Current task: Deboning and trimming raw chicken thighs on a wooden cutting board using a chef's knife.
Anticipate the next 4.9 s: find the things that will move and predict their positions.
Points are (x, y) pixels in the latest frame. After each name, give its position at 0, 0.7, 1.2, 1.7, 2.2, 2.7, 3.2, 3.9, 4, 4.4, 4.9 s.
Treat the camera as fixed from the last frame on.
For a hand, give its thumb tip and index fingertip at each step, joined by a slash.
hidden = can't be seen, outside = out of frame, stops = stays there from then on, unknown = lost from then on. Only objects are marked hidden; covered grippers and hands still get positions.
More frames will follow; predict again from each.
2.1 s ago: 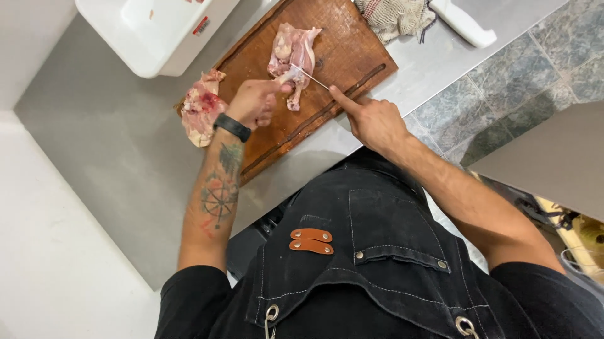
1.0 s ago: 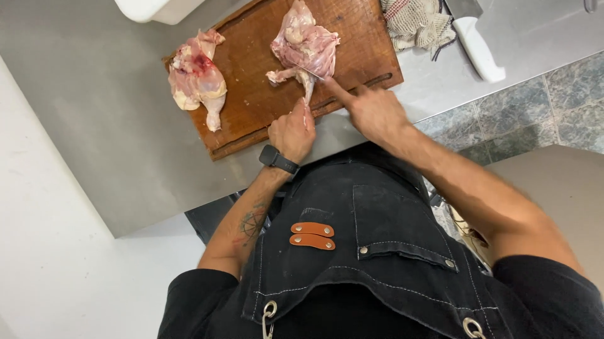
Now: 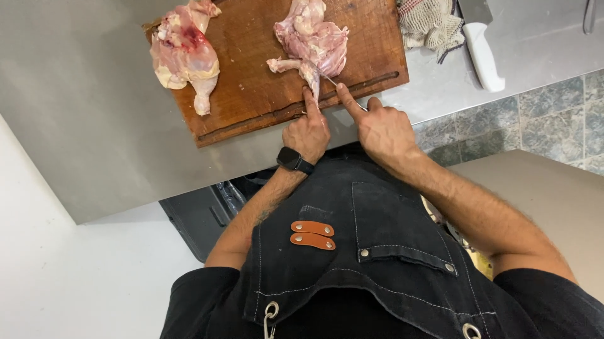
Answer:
skinless pink chicken thigh meat: (312, 40) (314, 43) (315, 41) (315, 40) (316, 44) (315, 45) (317, 55) stops
chicken leg bone: (308, 72) (309, 74) (309, 76) (313, 80) (311, 86) (308, 91) (277, 102) (304, 1) outside outside hidden
thin boning knife with dark wooden handle: (335, 85) (337, 85) (334, 87) (343, 89) (318, 79) (319, 83) (339, 104) (408, 98) (420, 90) (476, 82) (454, 67)
left hand: (320, 119)/(304, 88) (321, 120)/(305, 90) (320, 119)/(303, 89) (300, 78)/(285, 78) (277, 75)/(278, 85) (288, 89)/(276, 95) (260, 96)/(250, 103) (284, 2)/outside outside outside (312, 23)/(294, 34)
right hand: (366, 119)/(339, 87) (371, 118)/(343, 88) (372, 123)/(346, 93) (375, 121)/(354, 91) (362, 107)/(330, 82) (363, 105)/(329, 87) (374, 124)/(352, 108) (421, 130)/(418, 101) (433, 129)/(433, 98) (476, 122)/(486, 90) (462, 101)/(465, 68)

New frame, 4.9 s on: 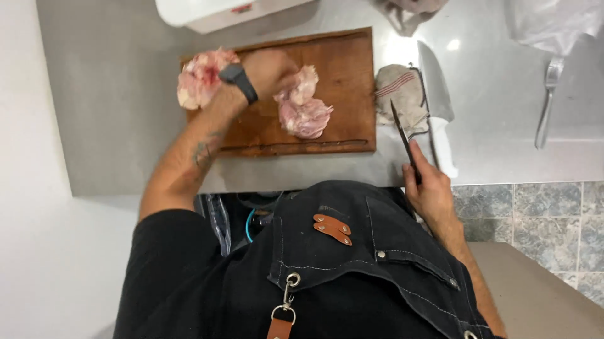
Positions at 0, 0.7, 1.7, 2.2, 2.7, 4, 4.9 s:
skinless pink chicken thigh meat: (303, 105) (302, 112) (278, 84) (288, 102) (291, 106) (295, 95) (295, 93)
thin boning knife with dark wooden handle: (404, 139) (387, 148) (345, 115) (355, 130) (355, 133) stops
left hand: (298, 78)/(282, 83) (302, 117)/(297, 104) (317, 106)/(324, 83) (289, 99)/(293, 92) (304, 99)/(302, 89) (307, 66)/(319, 69) (308, 73)/(303, 71)
right hand: (407, 168)/(413, 142) (378, 165)/(397, 126) (343, 139)/(350, 110) (351, 160)/(361, 134) (351, 164)/(362, 142) stops

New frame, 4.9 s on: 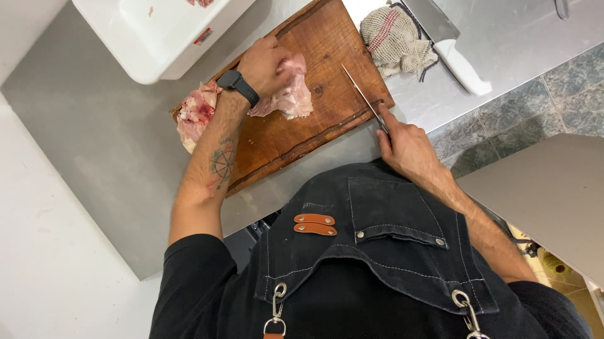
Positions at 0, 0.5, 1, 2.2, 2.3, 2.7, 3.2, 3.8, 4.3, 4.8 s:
thin boning knife with dark wooden handle: (366, 102) (368, 99) (360, 73) (361, 54) stops
chef's knife with white handle: (442, 36) (442, 36) (442, 36) (449, 34) (435, 46) (313, 103) (336, 94) (359, 92) (342, 97) (329, 102)
left hand: (295, 66)/(289, 67) (302, 74)/(297, 70) (298, 74)/(294, 66) (287, 131)/(302, 121) (290, 139)/(301, 123) (301, 106)/(281, 87) (304, 82)/(290, 81) (266, 66)/(256, 54) (295, 91)/(281, 96) (284, 79)/(267, 75)
right hand: (380, 132)/(380, 105) (381, 132)/(380, 104) (364, 104)/(365, 59) (455, 81)/(471, 46) (432, 95)/(446, 69) (322, 122)/(324, 94) (346, 118)/(345, 90) (374, 118)/(371, 95) (354, 123)/(354, 108) (337, 125)/(345, 115)

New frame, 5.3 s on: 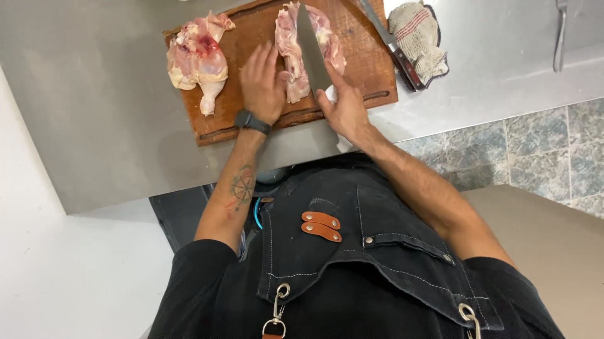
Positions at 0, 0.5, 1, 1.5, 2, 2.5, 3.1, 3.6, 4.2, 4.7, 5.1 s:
skinless pink chicken thigh meat: (308, 51) (320, 52) (319, 61) (314, 69) (303, 60) (304, 61) (295, 59) (297, 59) (299, 47) (278, 44) (289, 43)
chef's knife with white handle: (316, 68) (318, 96) (316, 119) (306, 129) (306, 146) (295, 117) (290, 116) (316, 99) (295, 64) (289, 27) (289, 59)
left hand: (285, 72)/(275, 46) (308, 81)/(296, 41) (305, 81)/(296, 45) (279, 68)/(318, 61) (277, 76)/(277, 77) (272, 81)/(278, 76) (268, 87)/(275, 75) (290, 41)/(280, 49) (277, 41)/(271, 51) (271, 43)/(259, 28) (263, 39)/(267, 43)
right hand: (321, 91)/(327, 59) (321, 117)/(326, 89) (318, 136)/(324, 108) (307, 149)/(315, 121) (318, 176)/(321, 145) (298, 143)/(306, 111) (294, 145)/(297, 108) (317, 130)/(327, 99) (302, 101)/(307, 67) (286, 58)/(297, 27) (297, 94)/(301, 61)

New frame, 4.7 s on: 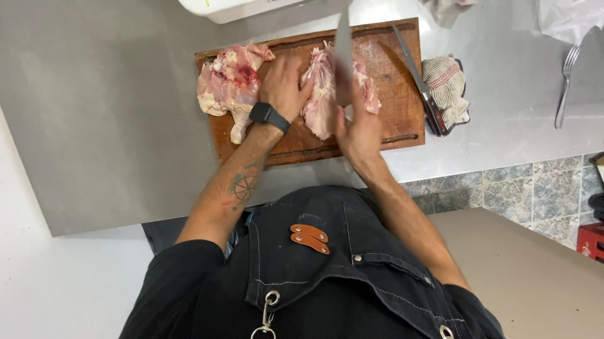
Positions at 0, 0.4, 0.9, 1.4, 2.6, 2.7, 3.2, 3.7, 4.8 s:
skinless pink chicken thigh meat: (330, 89) (340, 89) (340, 86) (336, 90) (338, 91) (339, 92) (344, 107) (423, 110) (359, 117)
chef's knife with white handle: (343, 75) (335, 102) (322, 80) (339, 97) (405, 114) (419, 134) (431, 181) (473, 153) (375, 143)
left hand: (310, 80)/(300, 64) (303, 76)/(306, 79) (304, 83)/(305, 83) (293, 68)/(308, 62) (316, 52)/(310, 53) (318, 41)/(320, 33) (346, 87)/(346, 80) (427, 84)/(436, 63) (309, 89)/(308, 79)
right hand: (337, 104)/(352, 76) (339, 136)/(347, 105) (323, 107)/(334, 80) (344, 129)/(350, 97) (395, 150)/(416, 119) (409, 169)/(432, 138) (417, 211)/(442, 187) (469, 188)/(486, 157) (380, 167)/(383, 135)

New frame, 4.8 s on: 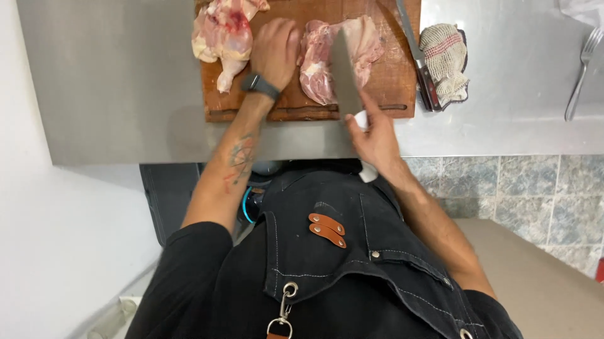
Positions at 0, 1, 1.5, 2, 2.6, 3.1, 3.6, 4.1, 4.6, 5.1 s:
skinless pink chicken thigh meat: (332, 58) (342, 50) (345, 51) (329, 58) (316, 56) (329, 53) (332, 52) (327, 54) (325, 51) (306, 43)
chef's knife with white handle: (347, 89) (324, 74) (336, 90) (302, 92) (360, 112) (321, 74) (342, 101) (396, 77) (397, 74) (361, 62)
left hand: (292, 32)/(295, 25) (316, 41)/(308, 6) (319, 43)/(310, 6) (286, 45)/(311, 41) (304, 94)/(312, 72) (310, 94)/(312, 84) (308, 96)/(308, 86) (326, 83)/(308, 90) (301, 65)/(293, 62) (334, 79)/(326, 63)
right hand: (349, 116)/(357, 83) (324, 94)/(333, 68) (339, 106)/(341, 72) (304, 149)/(301, 107) (361, 150)/(379, 141) (334, 108)/(329, 79) (363, 128)/(351, 103) (413, 110)/(417, 77) (413, 103)/(421, 87) (378, 92)/(383, 78)

